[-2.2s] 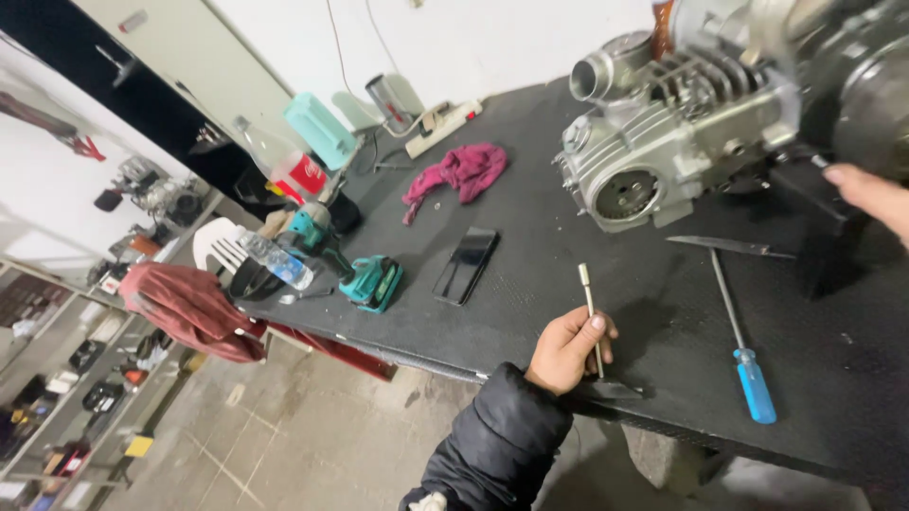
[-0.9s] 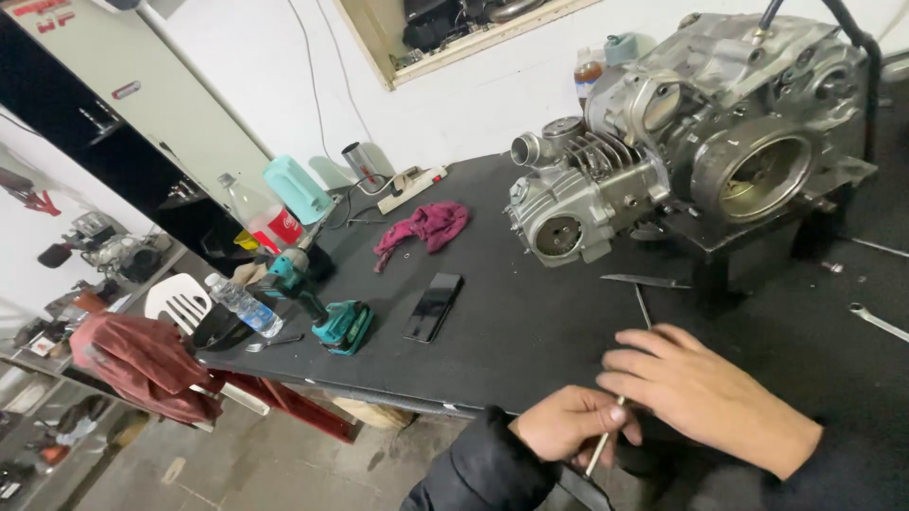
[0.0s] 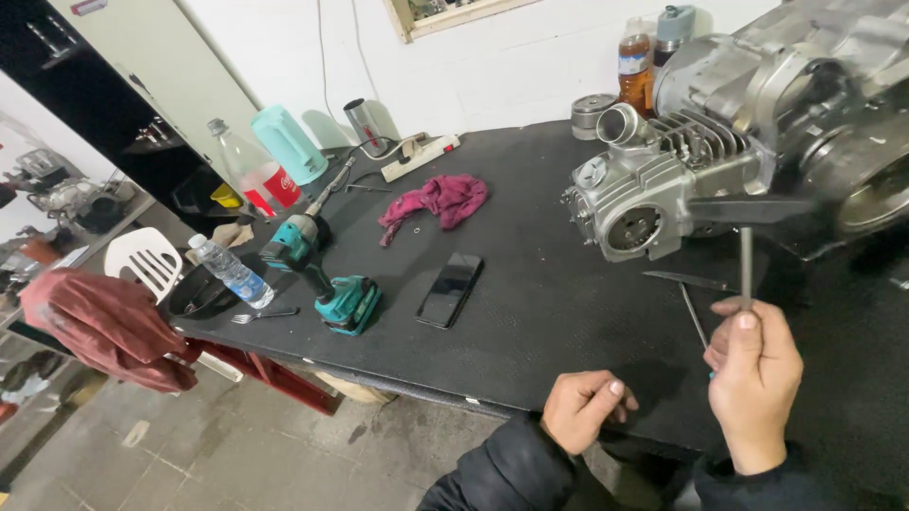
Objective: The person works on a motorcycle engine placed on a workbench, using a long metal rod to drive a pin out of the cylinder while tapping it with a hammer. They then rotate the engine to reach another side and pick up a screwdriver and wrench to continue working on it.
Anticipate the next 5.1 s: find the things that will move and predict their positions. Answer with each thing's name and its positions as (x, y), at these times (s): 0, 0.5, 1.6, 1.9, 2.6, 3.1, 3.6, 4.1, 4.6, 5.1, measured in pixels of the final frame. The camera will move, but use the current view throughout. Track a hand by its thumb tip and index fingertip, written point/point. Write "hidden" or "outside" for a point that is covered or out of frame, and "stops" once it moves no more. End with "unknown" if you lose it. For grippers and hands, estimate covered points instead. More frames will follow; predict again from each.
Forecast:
T-handle socket wrench with black grip: (747, 270) (735, 285) (696, 345) (718, 324) (681, 316) (717, 307) (726, 296) (717, 305) (699, 316) (675, 311)
left hand: (618, 382)/(629, 405) (618, 385)/(626, 407) (722, 371)/(729, 360) (729, 358)/(751, 330) (697, 334)/(711, 329) (717, 319)/(739, 311) (714, 300)/(735, 291) (704, 309)/(721, 301) (687, 300)/(707, 292) (688, 309)/(702, 297)
right hand: (735, 314)/(712, 313) (715, 314)/(712, 307) (830, 395)/(806, 362) (758, 384)/(766, 356) (716, 374)/(748, 345) (798, 354)/(766, 327) (812, 331)/(760, 312) (795, 343)/(763, 329) (785, 361)/(734, 334) (743, 414)/(760, 341)

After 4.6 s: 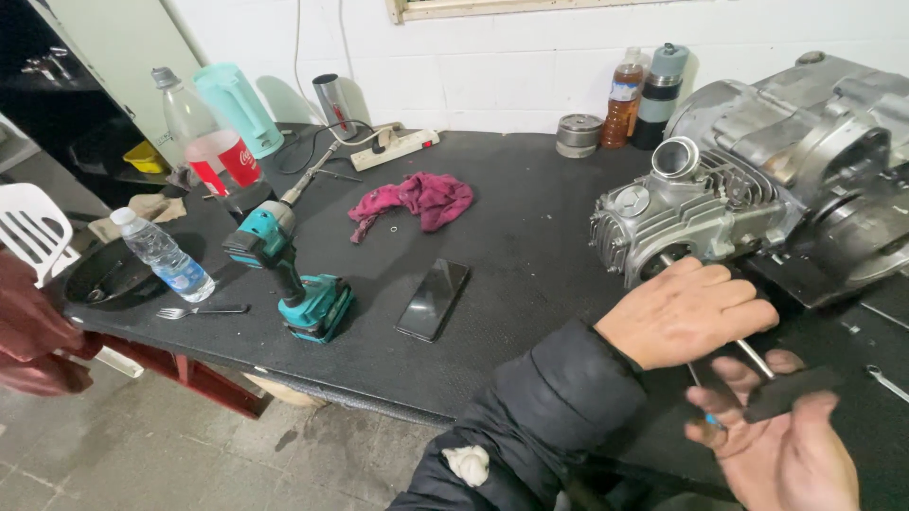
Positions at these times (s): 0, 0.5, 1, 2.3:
T-handle socket wrench with black grip: (739, 341) (705, 333) (748, 349) (713, 286)
left hand: (736, 325)/(758, 319) (736, 335)/(752, 324) (789, 358)/(804, 376) (661, 430)/(651, 420)
right hand: (819, 389)/(768, 360) (761, 436)/(777, 365) (729, 403)/(729, 368) (734, 333)/(715, 334)

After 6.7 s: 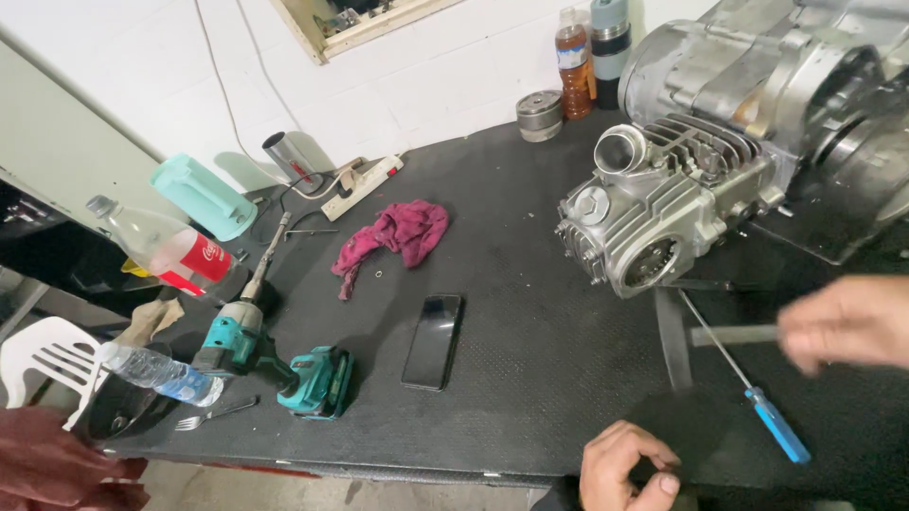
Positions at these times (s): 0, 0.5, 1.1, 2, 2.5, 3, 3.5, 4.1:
T-handle socket wrench with black grip: (731, 335) (738, 362) (734, 337) (744, 393) (695, 449) (755, 368) (746, 364) (755, 361)
left hand: (675, 474)/(662, 464) (678, 475)/(666, 466) (683, 481)/(671, 470) (679, 471)/(665, 458) (729, 486)/(732, 462) (794, 433)/(773, 411) (794, 411)/(756, 395) (762, 373)/(854, 310)
right hand: (795, 359)/(818, 374) (785, 335)/(811, 352) (790, 319)/(822, 334) (792, 368)/(829, 382) (726, 459)/(707, 414) (838, 434)/(858, 397) (827, 425)/(849, 382) (803, 433)/(787, 369)

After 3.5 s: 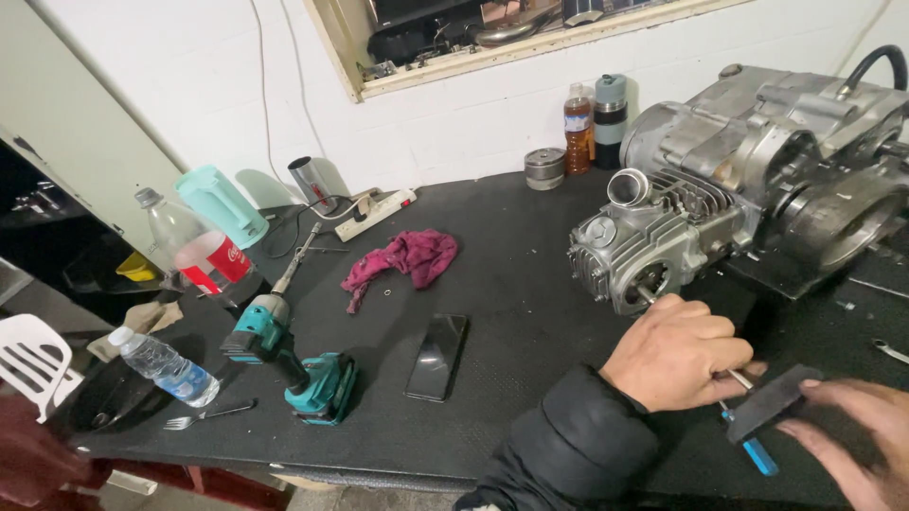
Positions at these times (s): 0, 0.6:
left hand: (757, 384)/(727, 372) (730, 341)/(791, 283)
right hand: (791, 426)/(807, 387) (765, 405)/(753, 356)

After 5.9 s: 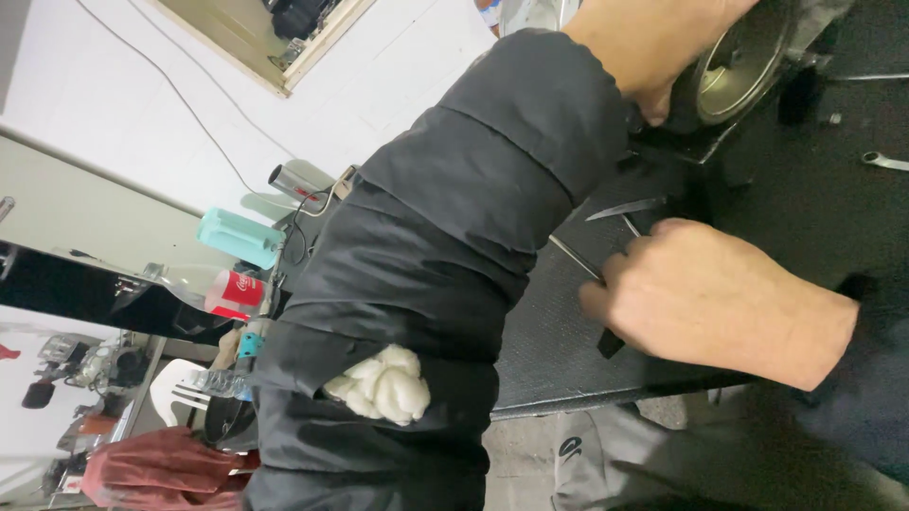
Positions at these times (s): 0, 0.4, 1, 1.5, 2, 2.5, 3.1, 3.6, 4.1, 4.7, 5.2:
T-handle socket wrench with black grip: (582, 267) (580, 258) (613, 264) (610, 247) (614, 240) (597, 238) (582, 254) (583, 265) (572, 254) (584, 259) (593, 254)
right hand: (626, 310)/(622, 294) (625, 298)/(638, 282) (617, 294)/(630, 323) (662, 321)/(647, 282) (672, 281)/(680, 265) (654, 280)/(683, 276) (571, 322)/(584, 300) (622, 332)/(617, 306) (623, 308)/(632, 297) (563, 299)/(594, 315) (624, 328)/(618, 300)

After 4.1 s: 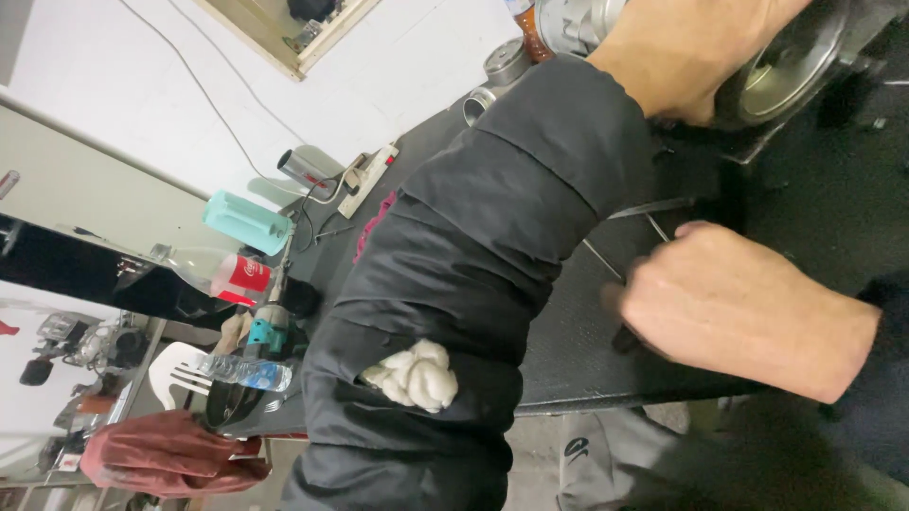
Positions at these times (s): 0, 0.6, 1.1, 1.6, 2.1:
T-handle socket wrench with black grip: (606, 264) (620, 269) (631, 265) (633, 255) (617, 274)
left hand: (705, 89)/outside (695, 101)/(810, 5) (697, 98)/outside (722, 96)/outside (704, 101)/outside
right hand: (656, 322)/(664, 311) (597, 308)/(625, 326) (658, 341)/(653, 313) (676, 332)/(667, 298) (594, 337)/(636, 322)

